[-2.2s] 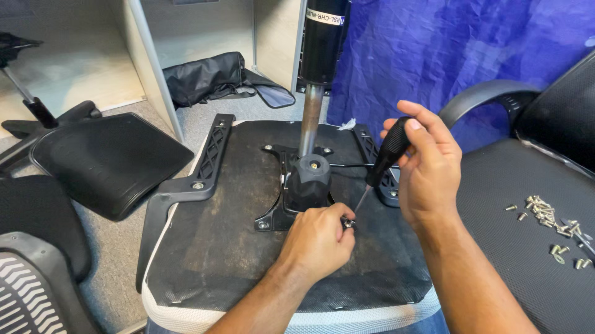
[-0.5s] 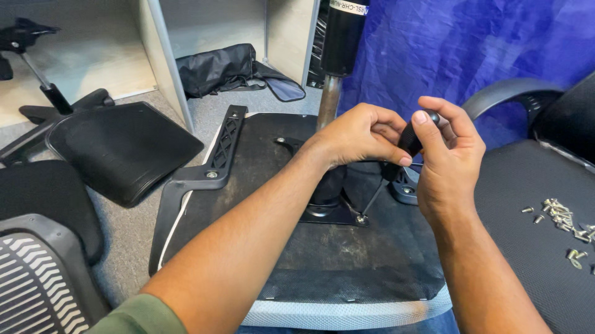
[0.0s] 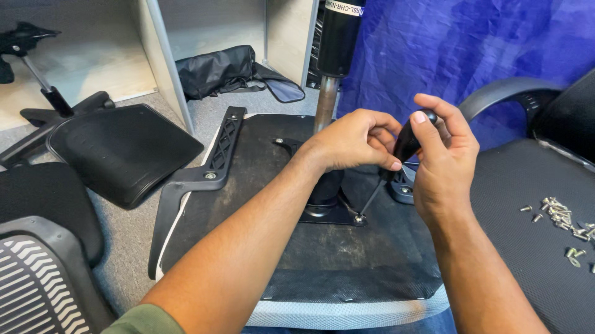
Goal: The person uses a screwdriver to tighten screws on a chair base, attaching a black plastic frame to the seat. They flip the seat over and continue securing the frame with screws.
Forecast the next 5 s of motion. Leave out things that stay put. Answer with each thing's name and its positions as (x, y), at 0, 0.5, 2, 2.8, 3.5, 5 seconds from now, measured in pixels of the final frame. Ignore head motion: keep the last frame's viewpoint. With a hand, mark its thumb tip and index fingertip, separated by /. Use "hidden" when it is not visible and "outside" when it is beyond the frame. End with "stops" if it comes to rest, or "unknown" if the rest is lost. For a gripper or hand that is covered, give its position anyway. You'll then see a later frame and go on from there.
left hand: (393, 168)/(401, 144) (393, 177)/(403, 130) (395, 178)/(409, 120) (390, 186)/(407, 129) (389, 182)/(413, 115) (388, 192)/(401, 138)
right hand: (417, 117)/(420, 100) (414, 120)/(420, 107) (426, 125)/(422, 110) (426, 122)/(418, 104) (432, 121)/(428, 101) (408, 119)/(411, 99)

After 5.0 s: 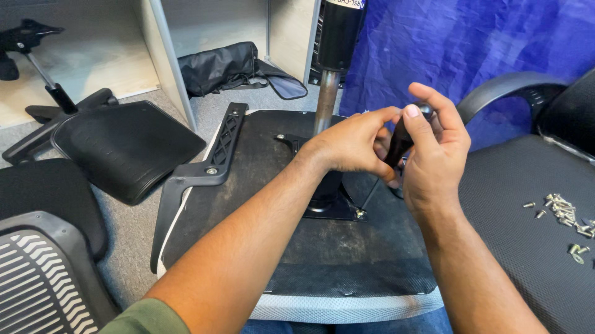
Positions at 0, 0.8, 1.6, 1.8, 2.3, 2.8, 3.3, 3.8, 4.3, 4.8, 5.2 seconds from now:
left hand: (390, 186)/(404, 131) (388, 185)/(404, 132) (388, 179)/(403, 125) (378, 176)/(392, 121) (383, 185)/(388, 140) (384, 183)/(397, 138) (381, 179)/(397, 142) (377, 179)/(394, 141) (380, 180)/(399, 135) (380, 180)/(397, 134) (387, 185)/(391, 130)
right hand: (411, 111)/(414, 90) (430, 110)/(416, 94) (418, 107)/(401, 95) (409, 112)/(402, 90) (405, 112)/(402, 94) (400, 111)/(400, 99) (399, 107)/(398, 95) (403, 110)/(396, 94) (394, 110)/(400, 95) (394, 110)/(407, 97) (408, 109)/(413, 94)

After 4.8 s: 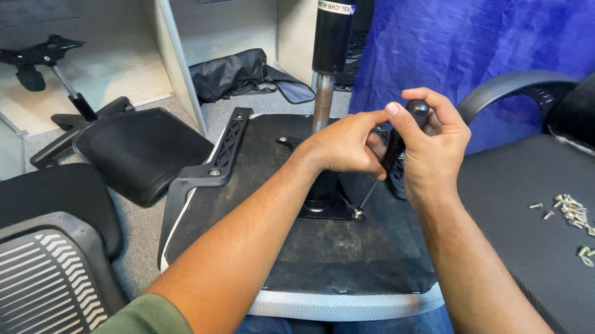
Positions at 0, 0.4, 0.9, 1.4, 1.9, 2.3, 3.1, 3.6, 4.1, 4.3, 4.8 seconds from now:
left hand: (382, 178)/(398, 131) (388, 182)/(393, 128) (380, 184)/(395, 126) (384, 184)/(400, 118) (385, 180)/(402, 120) (385, 178)/(401, 123) (395, 173)/(372, 158) (396, 167)/(380, 159) (390, 169)/(380, 158) (395, 176)/(376, 157) (390, 173)/(382, 159)
right hand: (392, 108)/(405, 94) (407, 106)/(412, 91) (421, 109)/(417, 93) (418, 104)/(416, 88) (417, 105)/(418, 85) (427, 101)/(420, 92) (411, 102)/(412, 86) (419, 102)/(415, 88) (422, 102)/(416, 83) (413, 102)/(413, 86) (430, 96)/(414, 81)

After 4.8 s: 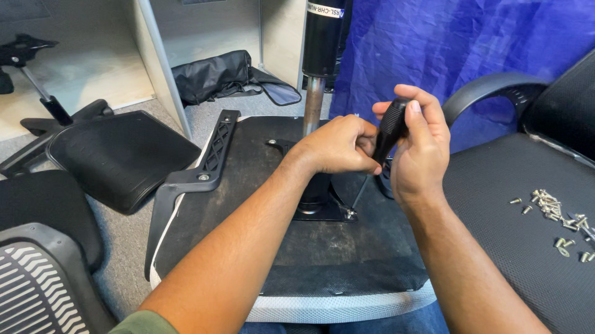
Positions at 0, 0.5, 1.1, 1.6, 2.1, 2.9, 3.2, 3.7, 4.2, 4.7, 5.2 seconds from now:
black-handled screwdriver: (380, 152) (379, 151) (380, 152) (380, 150) (381, 152) (374, 148) (372, 146) (377, 151) (386, 174) (392, 210) (372, 222)
small silver screw: (351, 213) (351, 213) (351, 213) (351, 213) (351, 213) (351, 213) (350, 214) hidden hidden hidden (505, 208)
left hand: (377, 175)/(369, 161) (379, 174)/(375, 159) (381, 175)/(375, 159) (380, 177)/(363, 157) (379, 178)/(363, 158) (383, 173)/(374, 150) (379, 165)/(364, 149) (381, 171)/(360, 157) (380, 196)/(369, 178) (390, 230)/(382, 212) (348, 247)/(354, 218)
right hand: (414, 101)/(399, 86) (415, 101)/(399, 87) (412, 101)/(400, 87) (397, 103)/(395, 86) (400, 103)/(395, 89) (408, 134)/(393, 121) (355, 219)/(347, 203) (384, 189)/(379, 185) (498, 202)/(502, 192) (457, 185)/(441, 183) (396, 211)/(391, 194)

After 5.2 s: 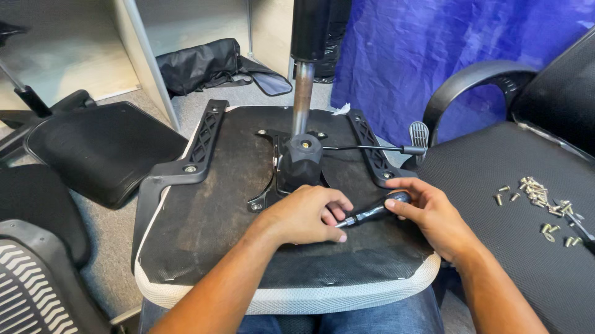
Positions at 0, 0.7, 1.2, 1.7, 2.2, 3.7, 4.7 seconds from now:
black-handled screwdriver: (364, 215) (412, 188) (505, 185) (471, 185) (503, 191) (501, 201) hidden
office chair seat with armrests and gas cylinder: (288, 195) (288, 195) (288, 195) (288, 195) (288, 195) (277, 170) (267, 135)
left hand: (340, 241)/(346, 212) (251, 214)/(249, 200) (253, 213)/(250, 200) (255, 213)/(253, 199) (255, 215)/(254, 201) (195, 166)/(180, 146) (203, 139)/(180, 127)
right hand: (388, 204)/(384, 186) (460, 170)/(441, 177) (508, 197)/(523, 189) (462, 203)/(478, 182) (500, 205)/(526, 196) (359, 175)/(385, 164) (344, 125)/(352, 119)

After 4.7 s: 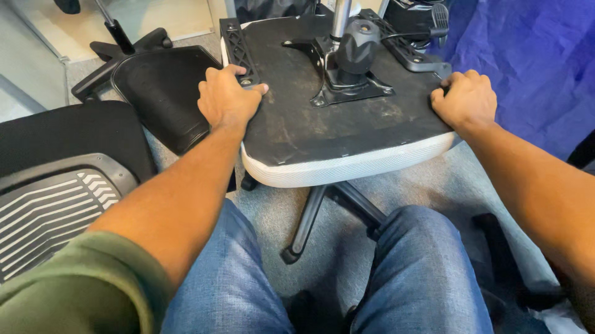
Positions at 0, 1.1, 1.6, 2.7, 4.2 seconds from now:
office chair seat with armrests and gas cylinder: (339, 93) (340, 118) (342, 118) (344, 117) (345, 111)
left hand: (265, 90)/(244, 73) (373, 207)/(330, 154) (291, 150)/(282, 138) (230, 124)/(217, 128) (232, 135)/(226, 139)
right hand: (435, 91)/(446, 85) (433, 105)/(458, 86) (442, 107)/(475, 90) (452, 113)/(467, 132) (452, 99)/(462, 107)

